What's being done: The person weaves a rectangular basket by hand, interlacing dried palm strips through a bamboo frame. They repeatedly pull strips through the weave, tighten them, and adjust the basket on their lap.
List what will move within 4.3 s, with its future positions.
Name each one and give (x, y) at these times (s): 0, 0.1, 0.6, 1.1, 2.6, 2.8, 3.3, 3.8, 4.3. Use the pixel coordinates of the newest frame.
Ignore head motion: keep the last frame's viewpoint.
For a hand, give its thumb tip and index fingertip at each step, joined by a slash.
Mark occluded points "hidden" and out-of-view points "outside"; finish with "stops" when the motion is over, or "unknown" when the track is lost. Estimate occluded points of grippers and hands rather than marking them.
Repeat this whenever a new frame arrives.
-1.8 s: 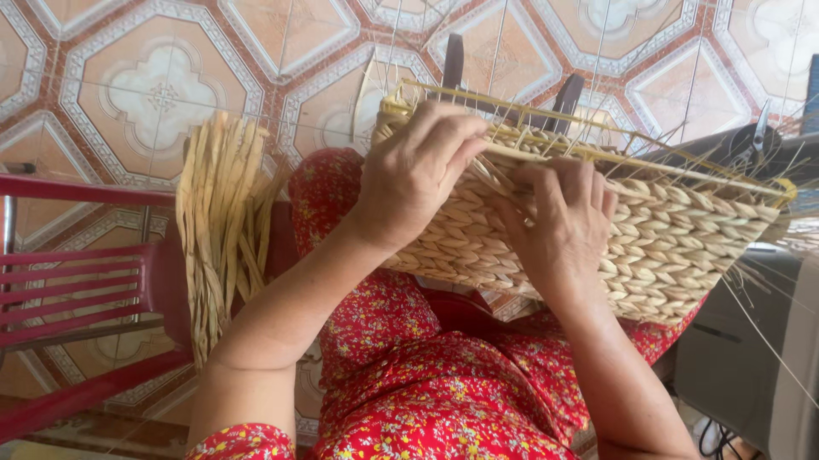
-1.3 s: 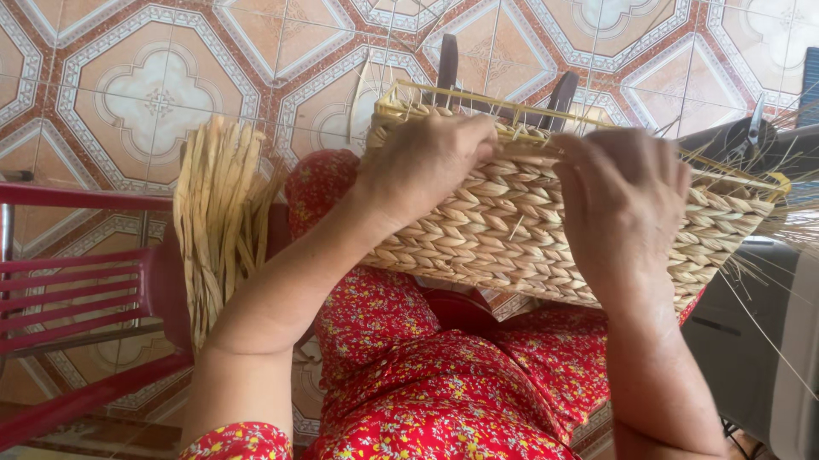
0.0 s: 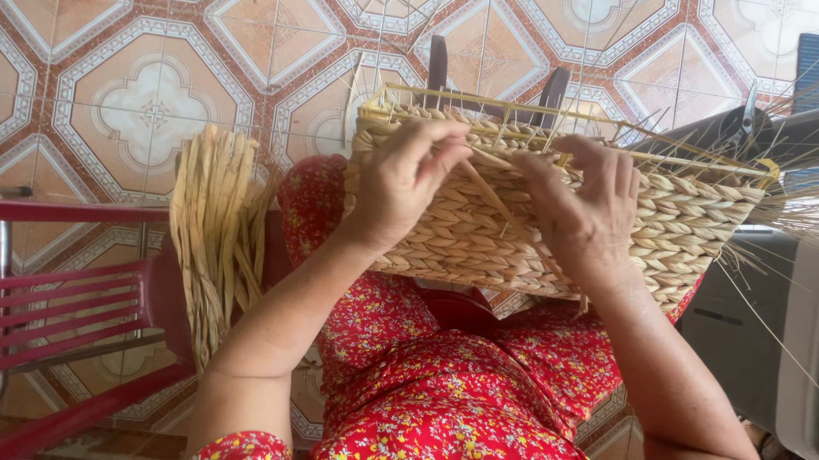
rectangular woven basket: (544, 208) (544, 206) (540, 209) (540, 205) (534, 201) (535, 200) (533, 199) stops
dried palm strip: (525, 179) (531, 175) (568, 241) (531, 227) (563, 218) (573, 195) (572, 177) (565, 225) (530, 217)
left hand: (470, 140)/(466, 129) (481, 143)/(477, 130) (492, 139)/(486, 140) (500, 144)/(503, 150) (525, 149)/(525, 155) (529, 153)/(524, 158) (527, 145)/(526, 135) (525, 155)/(526, 152) (537, 151)/(535, 157)
right hand: (528, 182)/(518, 172) (516, 206)/(496, 196) (515, 155)/(512, 140) (544, 176)/(566, 172) (545, 178)/(567, 154) (535, 170)/(553, 162) (547, 209)/(563, 199) (557, 154)/(559, 124) (569, 176)/(592, 155)

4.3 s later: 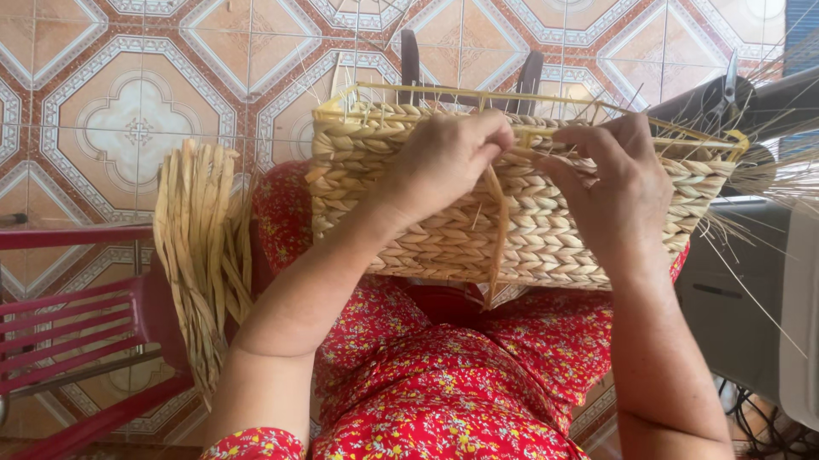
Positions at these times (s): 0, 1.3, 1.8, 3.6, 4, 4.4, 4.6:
dried palm strip: (503, 211) (494, 197) (494, 197) (494, 197) (494, 197) (494, 197) (503, 222)
long dried palm strip: hidden hidden hidden (416, 262) (677, 320) (669, 266) (663, 226)
left hand: (508, 144)/(507, 151) (206, 237)/(201, 237) (214, 247)/(211, 242) (252, 275)/(247, 275) (213, 266)/(197, 266) (437, 192)/(433, 185) (493, 161)/(487, 148)
right hand: (543, 167)/(564, 145) (575, 219)/(570, 220) (565, 216)/(563, 220) (532, 201)/(515, 198) (761, 234)/(769, 226) (651, 218)/(659, 207) (529, 174)/(538, 162)

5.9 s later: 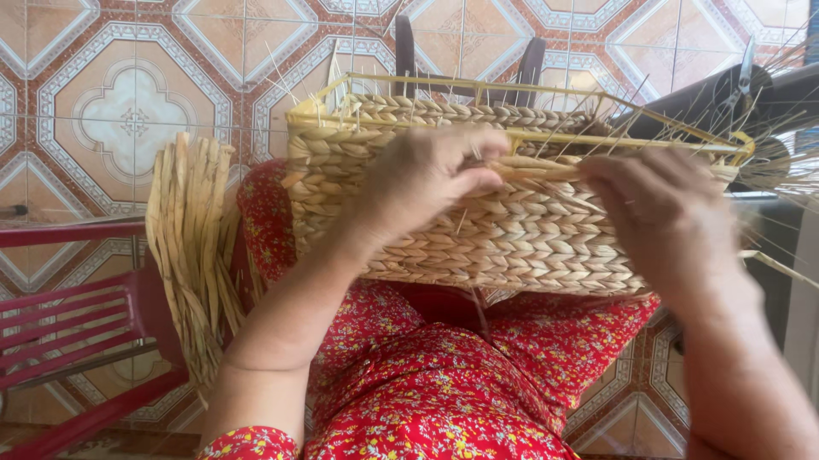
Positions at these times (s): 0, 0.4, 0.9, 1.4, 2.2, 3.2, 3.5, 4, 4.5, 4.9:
long dried palm strip: (563, 169) (561, 189) (531, 171) (527, 174) (529, 145) (580, 144) (567, 102) (603, 190) (596, 194) (735, 181)
left hand: (505, 162)/(502, 145) (486, 170)/(496, 161) (489, 164)/(493, 160) (497, 183)/(492, 181) (489, 147)/(483, 129) (531, 152)/(526, 158) (494, 165)/(505, 148) (478, 172)/(503, 136) (485, 154)/(527, 146) (515, 148)/(521, 150)
right hand: (578, 174)/(582, 169) (577, 135)/(578, 133) (531, 130)/(523, 110) (506, 133)/(504, 143) (565, 150)/(540, 144) (598, 168)/(577, 137) (608, 77)/(598, 72) (686, 241)/(690, 233) (620, 237)/(636, 213) (573, 186)/(570, 169)

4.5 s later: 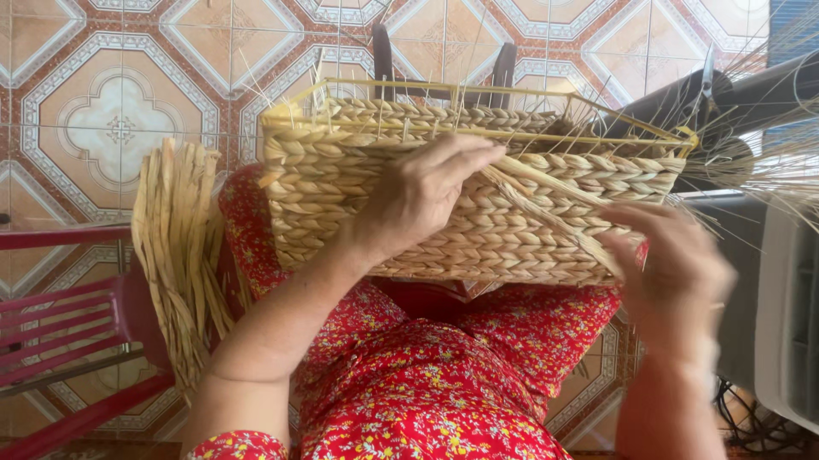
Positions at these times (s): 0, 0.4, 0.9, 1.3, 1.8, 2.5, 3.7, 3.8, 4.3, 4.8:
long dried palm strip: (563, 189) (685, 170) (616, 90) (664, 117) (597, 197) (528, 199) (579, 170) (574, 171) (657, 108) (664, 151)
left hand: (458, 157)/(495, 147) (487, 150)/(493, 152) (487, 149)/(491, 153) (496, 159)/(505, 147) (488, 148)/(486, 150) (488, 149)/(492, 148) (506, 148)/(505, 143) (507, 157)/(505, 144) (531, 150)/(522, 156) (529, 145)/(532, 153)
right hand: (589, 229)/(602, 205) (537, 182)/(532, 166) (514, 170)/(514, 163) (512, 166)/(529, 153) (678, 234)/(694, 225) (550, 215)/(555, 205) (591, 185)/(620, 173) (553, 206)/(577, 187) (572, 185)/(577, 176) (555, 180)/(562, 175)

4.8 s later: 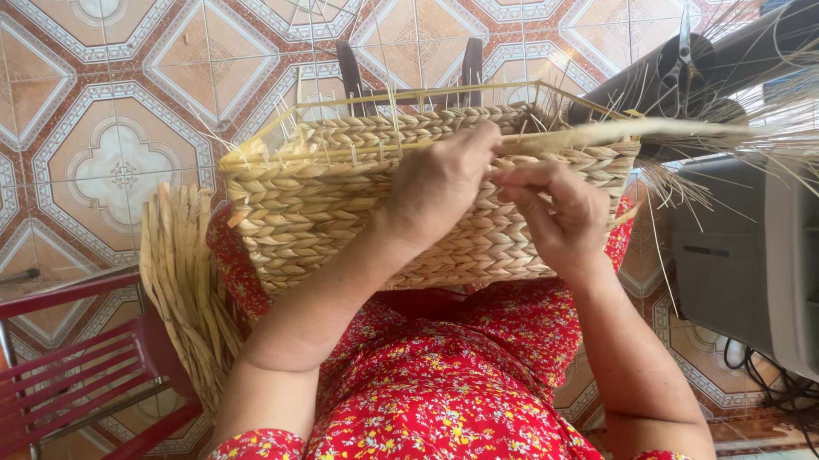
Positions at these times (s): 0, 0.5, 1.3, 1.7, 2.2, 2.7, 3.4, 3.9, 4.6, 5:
long dried palm strip: (614, 130) (547, 168) (610, 109) (633, 161) (561, 168) (584, 172) (649, 202) (685, 126) (630, 177) (642, 117)
left hand: (487, 140)/(491, 148) (499, 155)/(501, 154) (503, 145)/(497, 153) (514, 151)/(507, 156) (509, 164)/(508, 143) (523, 169)/(517, 148) (522, 147)/(522, 149) (538, 180)/(548, 164) (532, 165)/(526, 144) (552, 161)/(540, 158)
right hand: (513, 173)/(518, 167) (553, 170)/(577, 169) (540, 173)/(543, 164) (536, 173)/(539, 163) (589, 180)/(615, 171) (589, 184)/(600, 177) (546, 185)/(548, 177) (597, 171)/(615, 140) (591, 200)/(617, 181) (591, 175)/(596, 169)

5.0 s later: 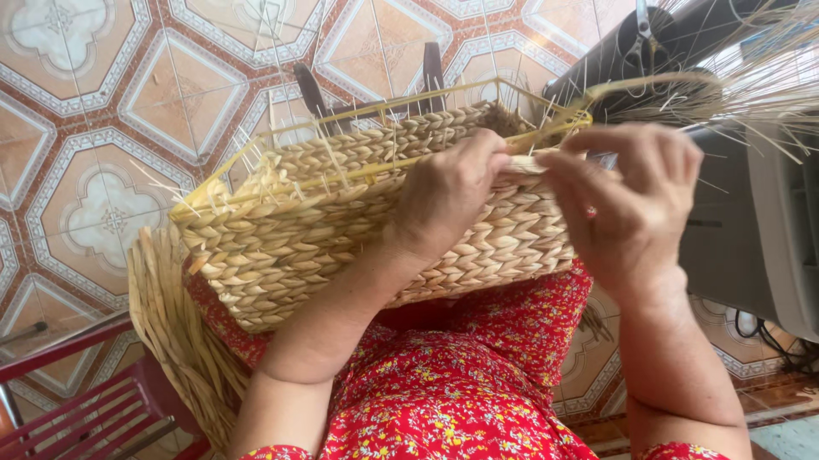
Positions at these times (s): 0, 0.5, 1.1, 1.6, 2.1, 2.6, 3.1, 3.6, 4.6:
long dried palm strip: (589, 100) (545, 156) (561, 158) (712, 165) (678, 153) (579, 164) (566, 160) (613, 152) (642, 77)
left hand: (510, 154)/(498, 153) (509, 147)/(506, 154) (506, 157)/(497, 134) (528, 166)/(523, 159) (517, 142)/(516, 150) (542, 160)/(547, 153) (541, 145)/(544, 139) (543, 167)/(541, 146) (544, 140)/(543, 141)
right hand: (545, 166)/(549, 159) (529, 162)/(539, 149) (583, 166)/(608, 149) (569, 178)/(586, 175) (549, 159)/(549, 155) (584, 171)/(595, 140) (571, 170)/(591, 159) (570, 182)/(584, 173) (580, 144)/(592, 103)

